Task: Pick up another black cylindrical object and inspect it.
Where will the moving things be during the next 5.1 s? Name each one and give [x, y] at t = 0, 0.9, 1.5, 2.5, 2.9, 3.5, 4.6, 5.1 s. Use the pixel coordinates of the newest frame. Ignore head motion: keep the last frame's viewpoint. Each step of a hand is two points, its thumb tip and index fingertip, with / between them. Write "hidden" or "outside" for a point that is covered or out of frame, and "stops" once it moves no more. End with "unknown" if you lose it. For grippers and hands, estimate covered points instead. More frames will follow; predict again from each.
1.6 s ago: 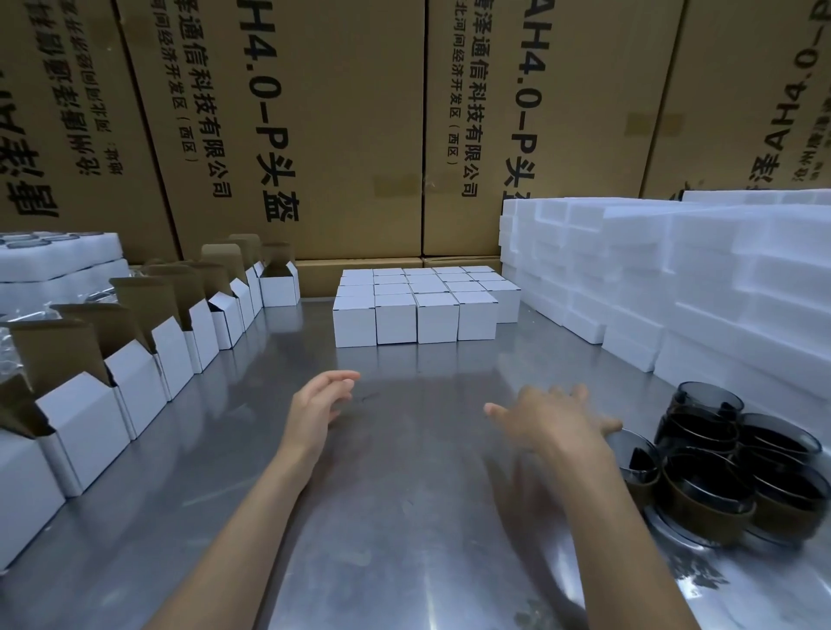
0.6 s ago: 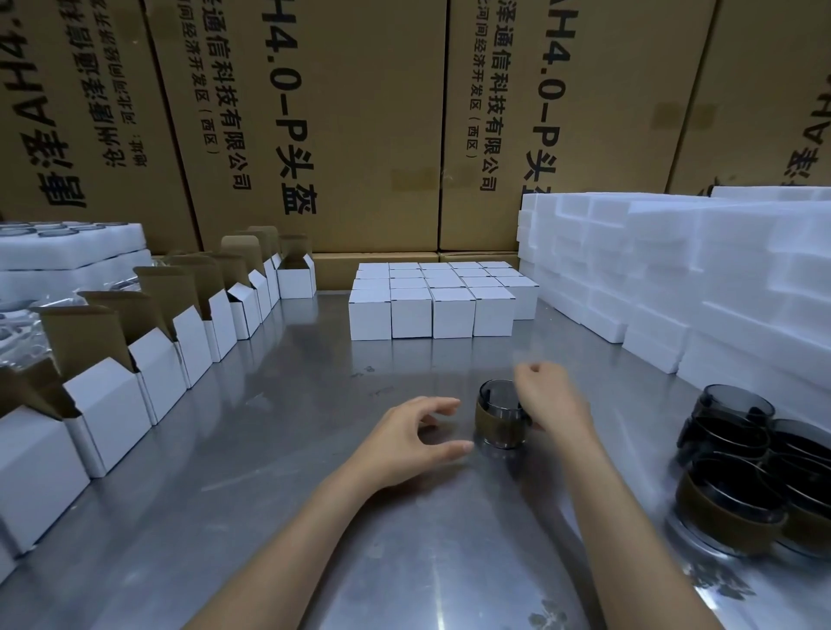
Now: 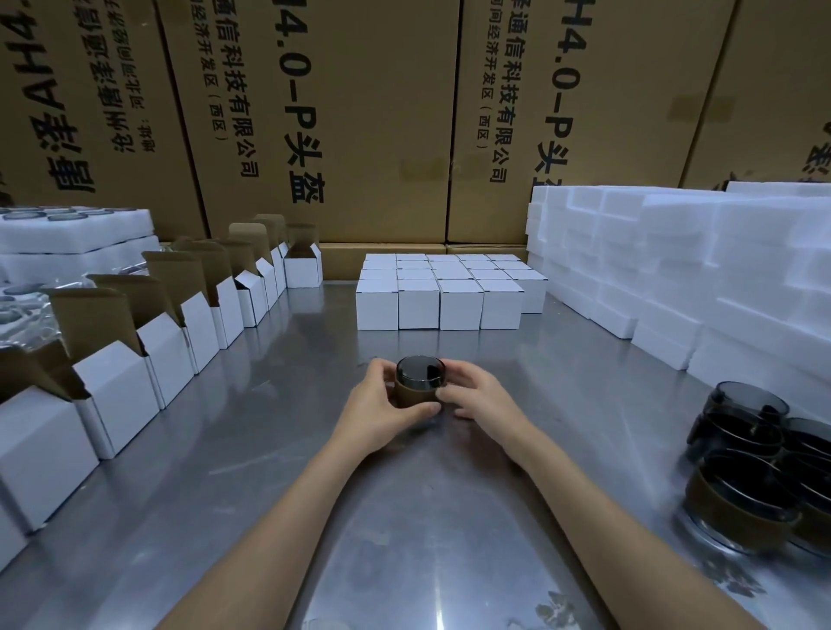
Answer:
left hand: [438, 406]/[405, 375] [425, 409]/[417, 359] [434, 371]/[418, 380] [427, 399]/[413, 341] [427, 403]/[407, 352] [433, 401]/[416, 346] [431, 406]/[419, 354] [429, 412]/[418, 361]
right hand: [439, 393]/[429, 365] [417, 411]/[440, 357] [442, 360]/[429, 374] [428, 400]/[434, 346] [432, 403]/[444, 348] [424, 399]/[444, 345] [418, 406]/[431, 342] [420, 411]/[424, 352]

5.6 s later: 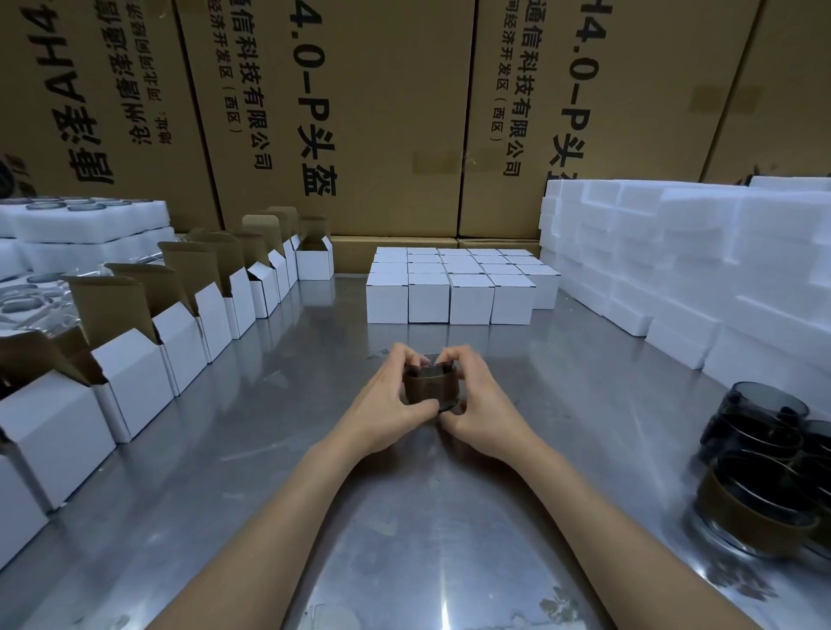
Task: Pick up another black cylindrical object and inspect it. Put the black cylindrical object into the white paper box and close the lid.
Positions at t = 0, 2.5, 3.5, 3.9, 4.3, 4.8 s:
black glass cup with brown sleeve: [431, 386] hidden [387, 337] [390, 347] [410, 381] [433, 369]
small white paper box: [316, 261] hidden [332, 248] [331, 262] [381, 315] [403, 338]

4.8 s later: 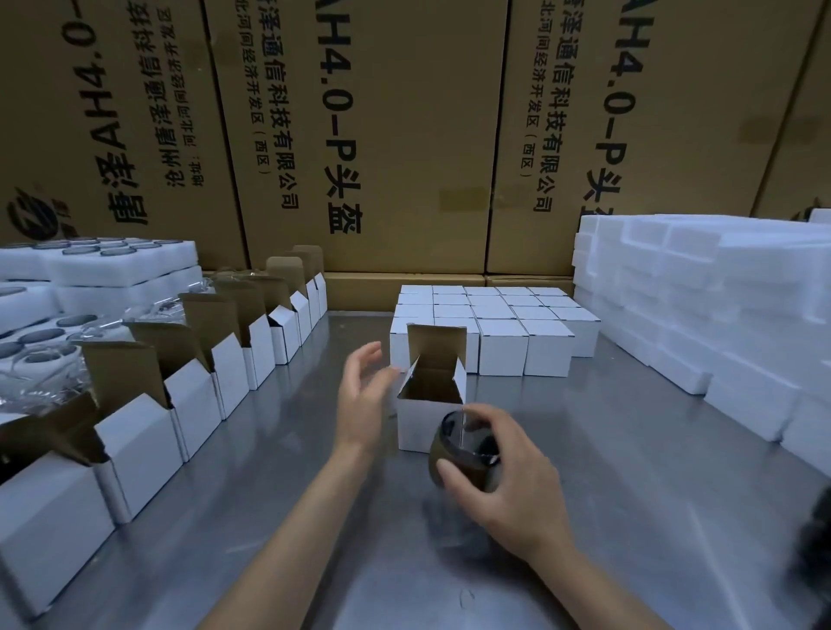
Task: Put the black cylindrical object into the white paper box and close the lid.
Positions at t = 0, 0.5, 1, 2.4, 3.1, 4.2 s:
black glass cup with brown sleeve: [465, 452] [446, 354] [450, 384] hidden hidden hidden
small white paper box: [431, 413] [431, 419] [436, 429] [431, 433] [437, 435] [608, 366]
left hand: [399, 364]/[388, 338] [425, 384]/[411, 350] [409, 378]/[412, 357] [433, 406]/[433, 393] [438, 413]/[438, 397] [395, 357]/[378, 337]
right hand: [440, 469]/[455, 415] [437, 350]/[448, 313] [430, 398]/[446, 388] [438, 405]/[442, 390] [448, 414]/[442, 398] [602, 363]/[617, 348]

